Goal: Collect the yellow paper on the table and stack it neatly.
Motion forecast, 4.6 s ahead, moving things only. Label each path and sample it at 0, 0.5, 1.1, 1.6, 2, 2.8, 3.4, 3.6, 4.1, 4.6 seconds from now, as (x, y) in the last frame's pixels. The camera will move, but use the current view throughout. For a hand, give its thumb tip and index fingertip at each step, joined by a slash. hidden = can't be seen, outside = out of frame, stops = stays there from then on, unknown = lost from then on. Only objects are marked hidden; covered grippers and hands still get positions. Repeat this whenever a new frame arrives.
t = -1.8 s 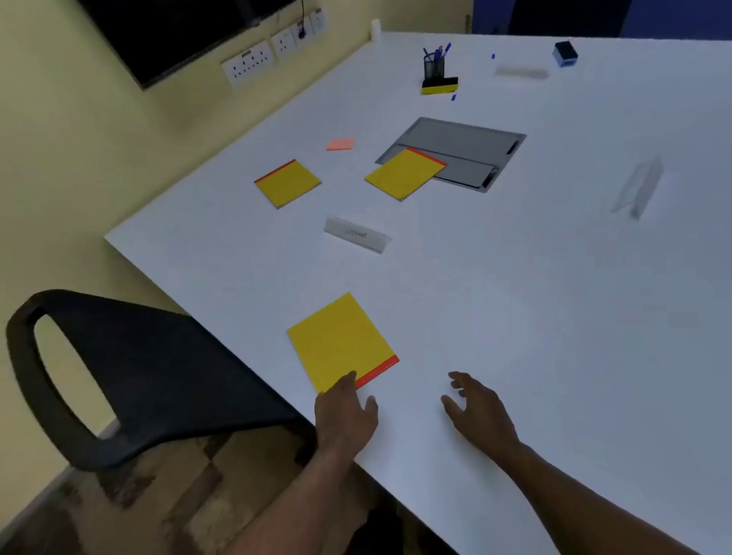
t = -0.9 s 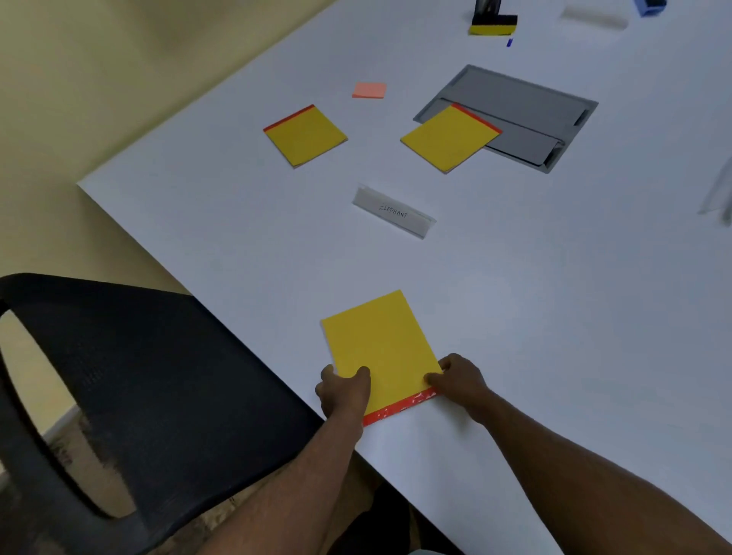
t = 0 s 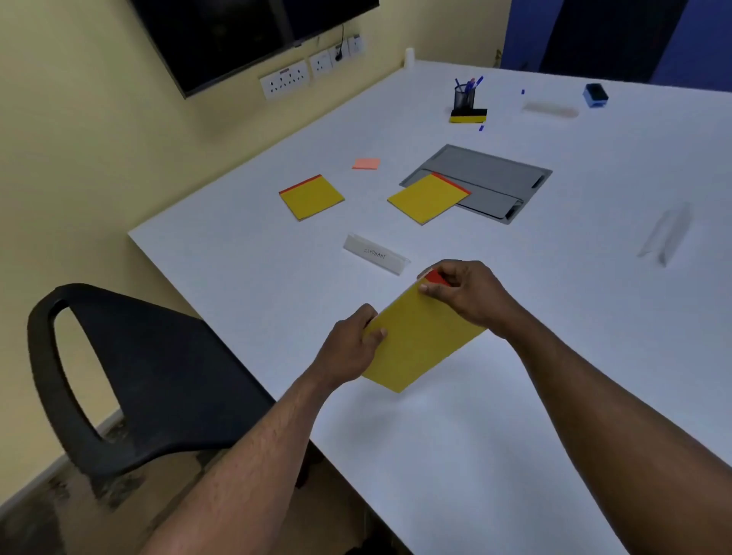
yellow notepad with red binding: (420, 333) (398, 280) (373, 228) (378, 239) (388, 254) (234, 259) outside outside outside outside
yellow notepad with red binding: (428, 198) (428, 198) (426, 196) (430, 197) (453, 206) (347, 128) outside outside outside outside
left hand: (381, 327)/(375, 334) (362, 275)/(364, 268) (347, 233)/(349, 227) (355, 244)/(354, 238) (360, 259)/(362, 252) (168, 266)/(167, 246) outside outside outside outside
right hand: (419, 284)/(419, 280) (500, 244)/(490, 246) (440, 200)/(463, 191) (448, 208)/(475, 199) (469, 219)/(475, 217) (447, 46)/(423, 60) outside outside outside (0, 242)/(18, 251)

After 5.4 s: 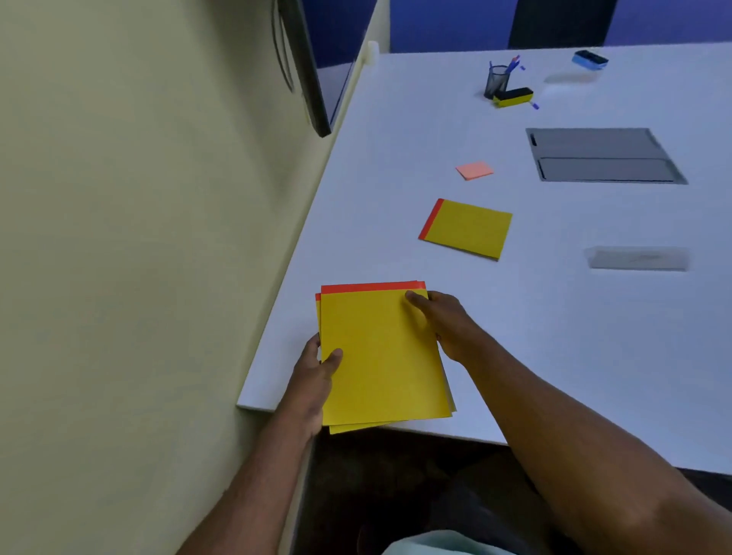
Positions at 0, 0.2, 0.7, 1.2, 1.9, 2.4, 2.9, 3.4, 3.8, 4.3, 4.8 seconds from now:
yellow notepad with red binding: (343, 429) (349, 383) (357, 315) (360, 295) (343, 310) (319, 336) (321, 340) (340, 258) hidden hidden hidden
yellow notepad with red binding: (381, 354) (383, 322) (383, 273) (379, 258) (368, 270) (346, 296) (346, 336) (340, 262) hidden hidden hidden
yellow notepad with red binding: (467, 229) (467, 229) (467, 229) (466, 230) (465, 263) (416, 236) (354, 290) (338, 274) (338, 270) (331, 303) (338, 303)
left hand: (337, 348)/(333, 331) (346, 313)/(343, 299) (356, 263)/(352, 255) (355, 252)/(350, 246) (340, 264)/(337, 254) (319, 285)/(318, 275) (313, 276)/(323, 281) (305, 288)/(309, 260) (310, 281)/(310, 270) (308, 307)/(303, 304) (334, 294)/(310, 273)
right hand: (407, 292)/(406, 298) (438, 271)/(436, 283) (456, 224)/(472, 204) (468, 232)/(485, 204) (483, 245)/(486, 243) (445, 236)/(449, 220) (388, 299)/(391, 281) (375, 283)/(374, 264) (373, 281)/(379, 269) (362, 308)/(370, 302) (382, 297)/(396, 285)

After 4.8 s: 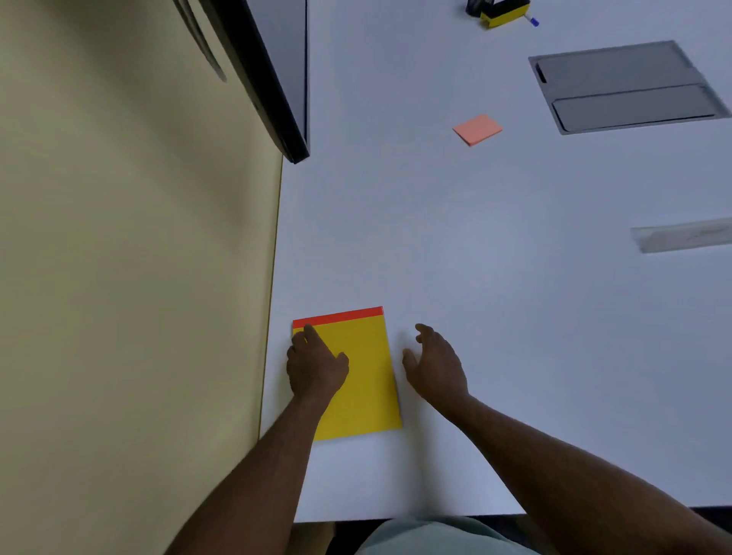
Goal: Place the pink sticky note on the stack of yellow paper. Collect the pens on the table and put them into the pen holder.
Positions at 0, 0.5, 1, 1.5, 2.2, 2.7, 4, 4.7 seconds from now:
yellow notepad with red binding: (352, 373) (320, 347) (320, 347) (320, 347) (320, 347) (320, 347) (320, 347) hidden
pink sticky note pad: (477, 129) (477, 129) (477, 129) (475, 126) (508, 147) (487, 254) (358, 354) hidden
left hand: (342, 354)/(302, 328) (441, 266)/(426, 237) (460, 256)/(446, 203) (459, 256)/(449, 194) (458, 255)/(443, 199) (411, 276)/(410, 261) (459, 337)/(436, 302) unknown
right hand: (407, 351)/(419, 326) (487, 257)/(497, 238) (488, 172)/(504, 161) (475, 136)/(498, 122) (512, 160)/(515, 160) (495, 257)/(498, 251) (476, 348)/(503, 320) unknown

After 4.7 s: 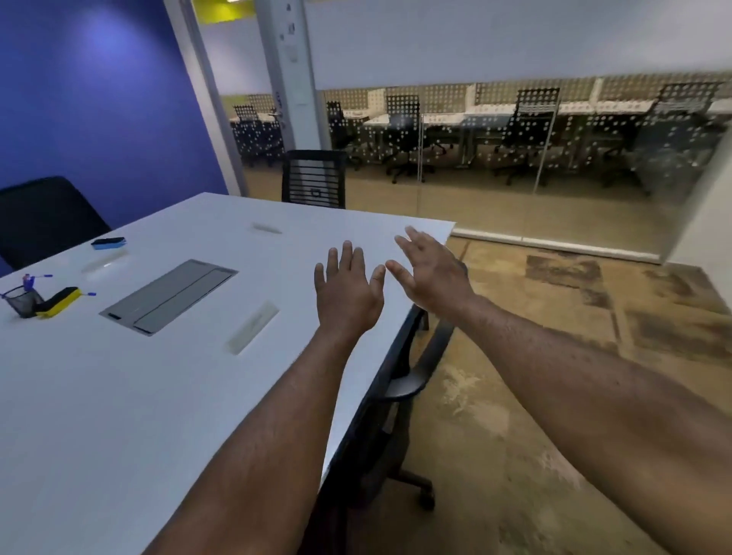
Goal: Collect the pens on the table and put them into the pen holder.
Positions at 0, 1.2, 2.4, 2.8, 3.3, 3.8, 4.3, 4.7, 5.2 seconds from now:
left hand: (392, 261)/(368, 241) (581, 177)/(562, 165) (522, 145)/(510, 142) (487, 137)/(475, 135) (434, 133)/(422, 133) (378, 139)/(366, 139) (334, 140)/(323, 142) (298, 138)/(288, 139) (254, 147)/(244, 149)
right hand: (403, 257)/(413, 230) (599, 182)/(619, 167) (530, 150)/(535, 144) (493, 140)/(496, 136) (436, 137)/(434, 134) (382, 140)/(377, 137) (337, 140)/(332, 138) (301, 137)/(296, 135) (257, 145)/(252, 145)

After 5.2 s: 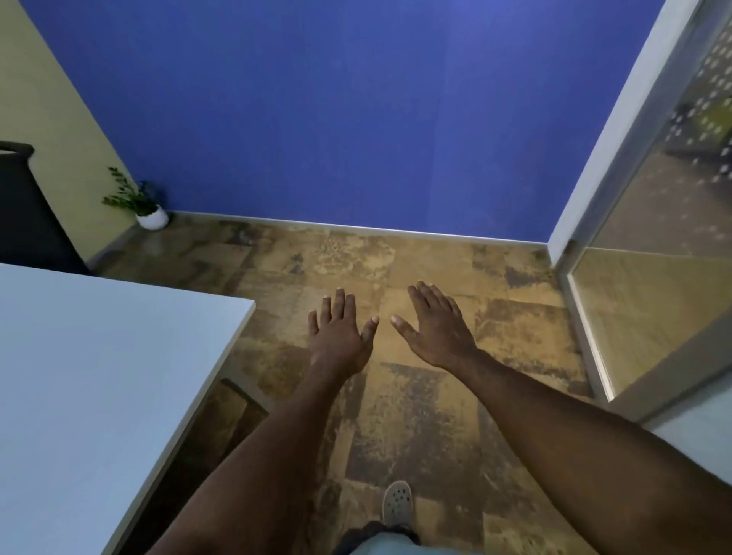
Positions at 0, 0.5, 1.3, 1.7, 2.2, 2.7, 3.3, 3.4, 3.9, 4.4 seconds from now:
left hand: (372, 307)/(345, 284) (317, 200)/(300, 193) (212, 154)/(193, 156) (165, 140)/(147, 143) (87, 140)/(67, 147) (2, 157)/outside outside outside outside outside
right hand: (392, 309)/(408, 278) (328, 201)/(338, 187) (223, 150)/(222, 142) (175, 140)/(173, 134) (95, 135)/(87, 132) (16, 159)/(3, 159) outside outside outside outside

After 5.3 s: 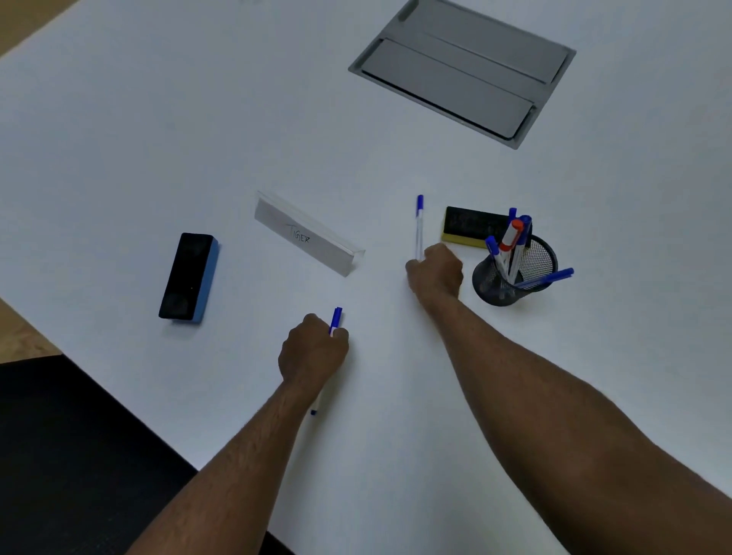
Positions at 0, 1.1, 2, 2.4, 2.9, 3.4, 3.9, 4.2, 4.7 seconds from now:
pen with blue cap: (327, 357) (440, 315) (530, 250) hidden hidden hidden hidden hidden hidden
pen with blue cap: (420, 232) (529, 246) hidden hidden hidden hidden hidden hidden hidden
black mesh pen holder: (512, 272) (512, 272) (512, 272) (512, 272) (510, 277) (729, 409) outside outside outside
left hand: (335, 329)/(325, 333) (453, 280)/(445, 286) (491, 316)/(501, 273) (466, 319)/(461, 277) (448, 388)/(458, 323) (537, 459)/(564, 408) (569, 475)/(606, 417) (566, 472)/(605, 413) (569, 433)/(564, 388)
right hand: (420, 261)/(426, 257) (562, 244)/(565, 239) (539, 250)/(551, 239) (590, 321)/(598, 300) (519, 299)/(533, 285) (731, 436)/outside outside outside (715, 489)/outside

